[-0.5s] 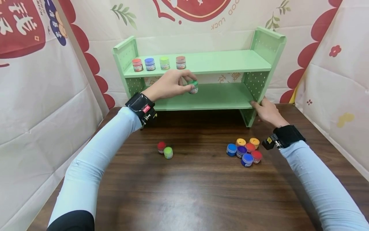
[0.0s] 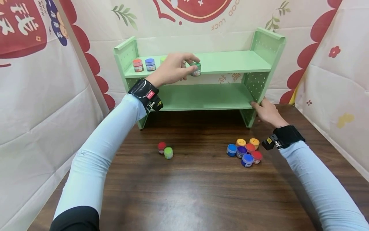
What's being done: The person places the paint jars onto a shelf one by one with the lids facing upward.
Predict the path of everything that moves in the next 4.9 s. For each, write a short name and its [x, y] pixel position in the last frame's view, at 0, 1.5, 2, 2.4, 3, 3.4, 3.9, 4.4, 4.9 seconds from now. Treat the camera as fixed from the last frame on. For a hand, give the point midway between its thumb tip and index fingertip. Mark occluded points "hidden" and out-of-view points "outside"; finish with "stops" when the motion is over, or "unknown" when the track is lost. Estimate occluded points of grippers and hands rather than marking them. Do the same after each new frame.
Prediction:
red-lidded paint jar: [162, 148] [162, 148] [162, 148] [162, 148] [162, 148] [162, 148] [162, 147] [165, 143] [173, 138]
left hand: [204, 65] [206, 60] [203, 60] [194, 72] [178, 123] [170, 142] [170, 149] [172, 144] [180, 138]

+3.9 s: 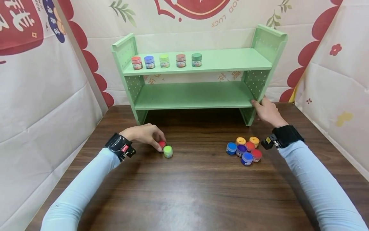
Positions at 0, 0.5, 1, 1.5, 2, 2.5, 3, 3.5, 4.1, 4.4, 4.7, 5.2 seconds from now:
red-lidded paint jar: [161, 146] [164, 142] [172, 137] [179, 136] [179, 135] [181, 134] [192, 114] [212, 91] [212, 66] [213, 64] [214, 62] [215, 60]
left hand: [169, 147] [171, 143] [179, 136] [186, 135] [187, 133] [189, 131] [200, 113] [220, 89] [222, 64] [223, 62] [223, 61] [221, 58]

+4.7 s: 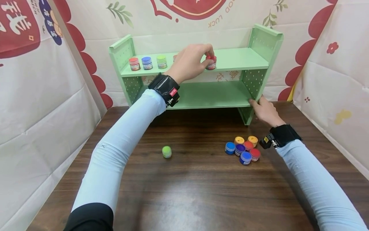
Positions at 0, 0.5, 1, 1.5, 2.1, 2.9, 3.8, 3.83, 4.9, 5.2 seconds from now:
lime green-lidded paint jar: [167, 152] [167, 152] [167, 152] [167, 152] [167, 152] [167, 152] [169, 148] [170, 148] [177, 138] [178, 136]
left hand: [219, 61] [218, 58] [218, 58] [214, 58] [195, 89] [185, 143] [177, 150] [178, 149] [185, 137] [186, 134]

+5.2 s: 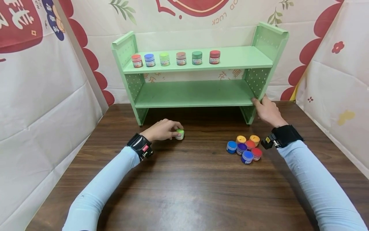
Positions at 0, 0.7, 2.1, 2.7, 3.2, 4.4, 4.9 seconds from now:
lime green-lidded paint jar: [180, 134] [185, 123] [228, 61] [232, 59] [233, 58] stops
left hand: [187, 133] [194, 121] [236, 58] [239, 57] [242, 55] [240, 54] [223, 75]

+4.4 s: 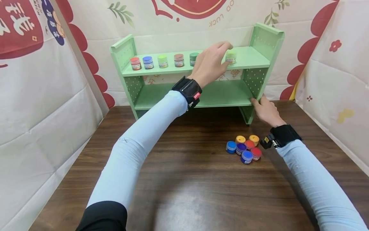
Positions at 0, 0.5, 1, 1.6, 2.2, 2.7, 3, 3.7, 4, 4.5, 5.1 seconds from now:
sky blue-lidded paint jar: [231, 148] [231, 148] [231, 148] [231, 148] [231, 148] [231, 148] [231, 148] [230, 147] [227, 144] [225, 141] [225, 140]
left hand: [236, 55] [220, 75] [189, 91] [155, 87] [135, 95] [138, 98] [139, 100] [140, 101] [139, 101] [140, 98] [140, 98]
right hand: [260, 93] [259, 95] [259, 94] [259, 94] [263, 95] [241, 119] [231, 135] [233, 142] [229, 140] stops

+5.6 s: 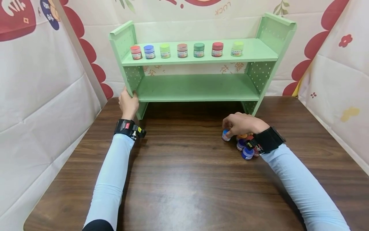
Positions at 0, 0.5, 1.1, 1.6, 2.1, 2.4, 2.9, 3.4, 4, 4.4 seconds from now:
sky blue-lidded paint jar: [227, 135] [227, 135] [227, 133] [231, 125] [240, 103] [242, 92] [242, 89] stops
right hand: [230, 133] [231, 134] [231, 131] [235, 124] [247, 101] [246, 90] [246, 88] [245, 86] [247, 84] [241, 92]

